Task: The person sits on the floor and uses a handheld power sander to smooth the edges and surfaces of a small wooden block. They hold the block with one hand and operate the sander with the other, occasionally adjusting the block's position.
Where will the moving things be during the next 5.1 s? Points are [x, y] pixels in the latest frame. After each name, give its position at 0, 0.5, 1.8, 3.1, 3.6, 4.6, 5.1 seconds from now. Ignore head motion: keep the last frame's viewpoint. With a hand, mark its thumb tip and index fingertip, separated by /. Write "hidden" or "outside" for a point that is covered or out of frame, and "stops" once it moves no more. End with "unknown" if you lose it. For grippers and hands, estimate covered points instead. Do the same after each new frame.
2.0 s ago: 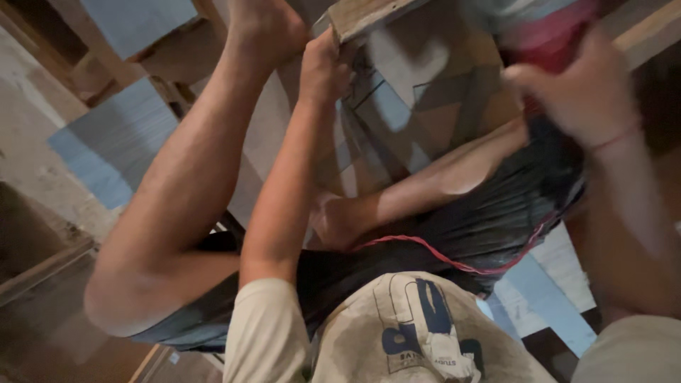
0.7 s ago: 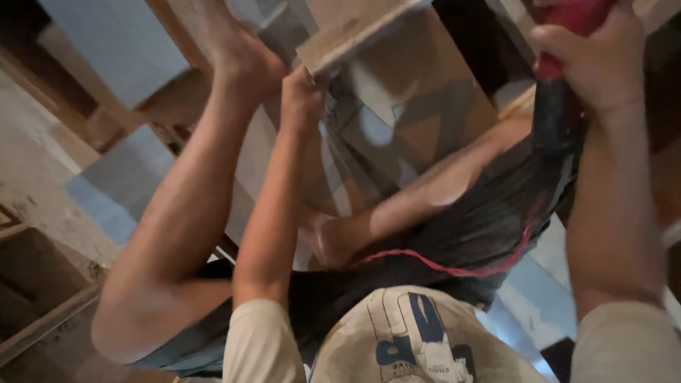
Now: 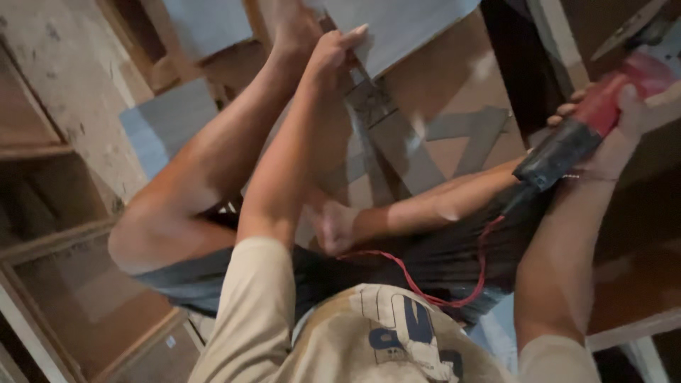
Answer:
red and black corded power sander: [602, 104] [597, 99] [443, 89] [403, 102] [488, 79] [416, 93] [414, 94]
wooden block with blue-grey laminate: [402, 23] [402, 46] [371, 42] hidden [373, 53] [352, 54] [351, 55]
left hand: [363, 28]/[367, 35] [363, 52]/[354, 57] [357, 64]/[359, 49] [356, 71]/[360, 57] [358, 69]/[356, 55] [350, 74]/[355, 57] [351, 76]/[355, 60]
right hand: [632, 98]/[594, 97] [627, 91]/[588, 84] [419, 115]/[458, 74] [384, 126]/[415, 86] [464, 105]/[506, 61] [399, 120]/[429, 77] [399, 123]/[426, 77]

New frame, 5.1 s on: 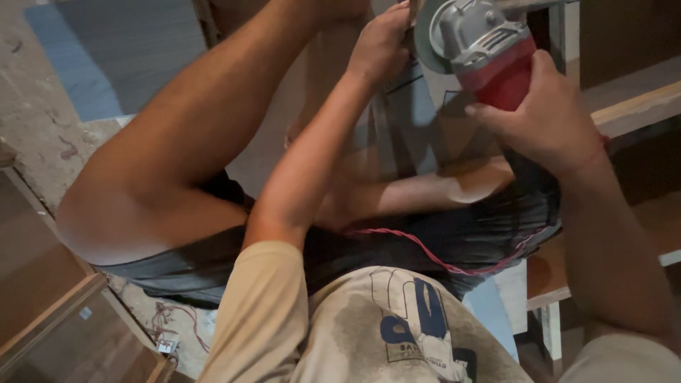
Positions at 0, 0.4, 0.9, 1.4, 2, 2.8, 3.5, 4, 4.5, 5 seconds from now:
red and black corded power sander: [504, 83] [508, 88] [561, 79] [542, 82] [511, 90] [498, 97] [577, 84] [504, 87] [535, 84] [511, 96]
wooden block with blue-grey laminate: [419, 9] [421, 9] [451, 9] [450, 5] outside [495, 7] [468, 7] [426, 10] [451, 13] [431, 15]
right hand: [476, 117]/[522, 63] [478, 119]/[525, 66] [528, 108]/[583, 64] [507, 112]/[556, 62] [478, 120]/[520, 67] [469, 125]/[512, 71] [541, 109]/[598, 65] [478, 120]/[524, 71] [499, 113]/[549, 66] [477, 123]/[524, 71]

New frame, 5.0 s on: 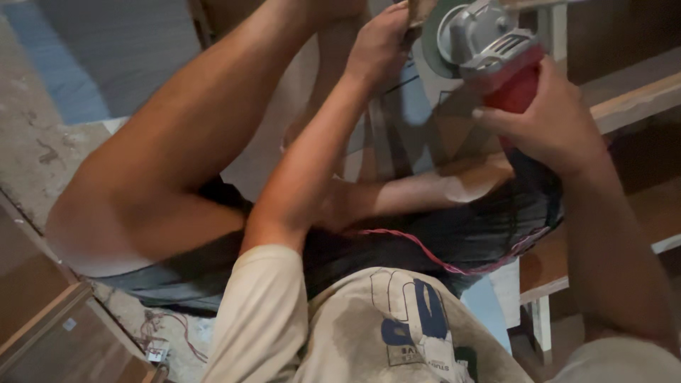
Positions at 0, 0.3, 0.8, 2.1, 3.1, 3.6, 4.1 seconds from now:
red and black corded power sander: [514, 91] [540, 93] [612, 84] [505, 87] [501, 90] [545, 83] [649, 90]
wooden block with blue-grey laminate: [431, 9] [441, 15] [458, 13] outside outside outside outside
left hand: [415, 34]/[426, 17] [418, 32]/[429, 14] [426, 33]/[435, 16] [414, 31]/[432, 7] [408, 25]/[419, 5] [412, 21]/[419, 5] [405, 22]/[415, 9]
right hand: [480, 120]/[527, 65] [509, 116]/[560, 68] [570, 105]/[627, 63] [480, 122]/[531, 76] [482, 122]/[530, 82] [512, 114]/[565, 75] [606, 100]/[643, 81]

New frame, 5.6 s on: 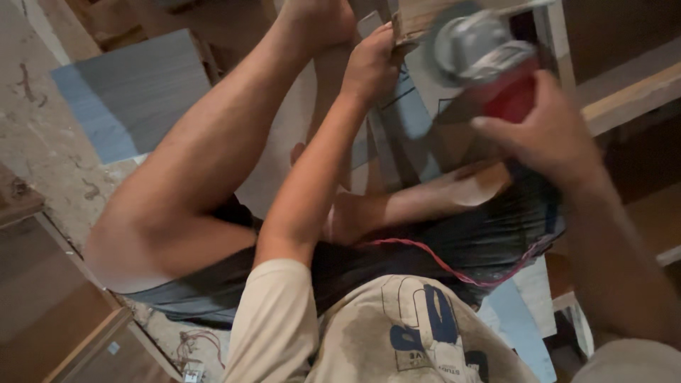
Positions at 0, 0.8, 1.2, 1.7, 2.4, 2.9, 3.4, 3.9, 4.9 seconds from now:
red and black corded power sander: [511, 96] [584, 84] [479, 100] [620, 75] [486, 100] [645, 90] [645, 102] [633, 96] [552, 129]
wooden block with blue-grey laminate: [442, 15] [458, 23] [468, 15] [462, 16] [460, 6] [470, 8] [525, 13] outside [499, 9]
left hand: [405, 47]/[411, 29] [414, 46]/[418, 30] [412, 55]/[423, 37] [411, 48]/[423, 25] [397, 41]/[409, 28] [396, 52]/[402, 19] [478, 29]/outside outside [438, 50]/[443, 10]
right hand: [484, 130]/[524, 85] [545, 106]/[591, 73] [458, 130]/[499, 88] [577, 96]/[622, 75] [465, 129]/[509, 85] [629, 80]/[643, 72] outside/[645, 82] [653, 89]/[618, 85] [517, 164]/[563, 108]

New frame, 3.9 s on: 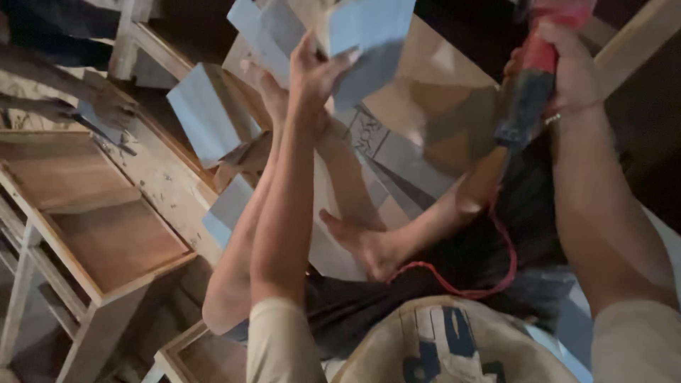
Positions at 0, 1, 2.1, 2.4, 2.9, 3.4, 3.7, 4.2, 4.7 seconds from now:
red and black corded power sander: [541, 51] [425, 124] [483, 72] [389, 120] [465, 77] [442, 105] [391, 135] [505, 49] [453, 60]
wooden block with blue-grey laminate: [367, 45] [379, 65] [378, 82] [379, 72] [373, 88] [369, 92] [370, 74] [367, 84] [375, 85]
left hand: [350, 66]/[340, 49] [360, 108]/[350, 85] [357, 116]/[342, 91] [353, 114]/[349, 92] [355, 118]/[342, 96] [358, 115]/[348, 89] [341, 108]/[346, 89] [356, 117]/[344, 91] [359, 114]/[348, 90]
right hand: [547, 38]/[525, 50] [410, 159]/[431, 105] [457, 102]/[477, 58] [381, 161]/[403, 108] [441, 108]/[473, 52] [421, 141]/[445, 89] [382, 164]/[404, 115] [478, 76]/[500, 43] [440, 95]/[472, 38]

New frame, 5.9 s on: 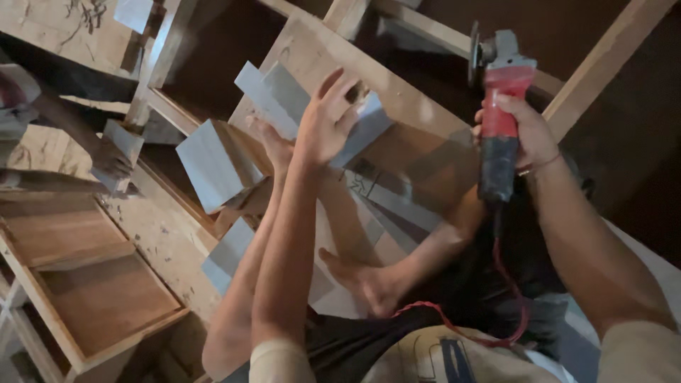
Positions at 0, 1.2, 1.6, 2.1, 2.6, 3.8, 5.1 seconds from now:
red and black corded power sander: [501, 115] [500, 121] [515, 117] [457, 141] [375, 155] [373, 138] [383, 152]
wooden block with blue-grey laminate: [356, 122] [360, 129] [366, 113] [378, 105] [376, 104] [380, 99] [373, 104]
left hand: [356, 111]/[352, 82] [367, 119]/[348, 93] [348, 148]/[338, 128] [351, 150]/[349, 134] [354, 152]/[351, 142] stops
right hand: [503, 99]/[485, 110] [502, 104]/[487, 113] [517, 103]/[502, 106] [441, 160]/[452, 129] [372, 182]/[381, 146] [375, 165]/[383, 128] [381, 181]/[393, 141]

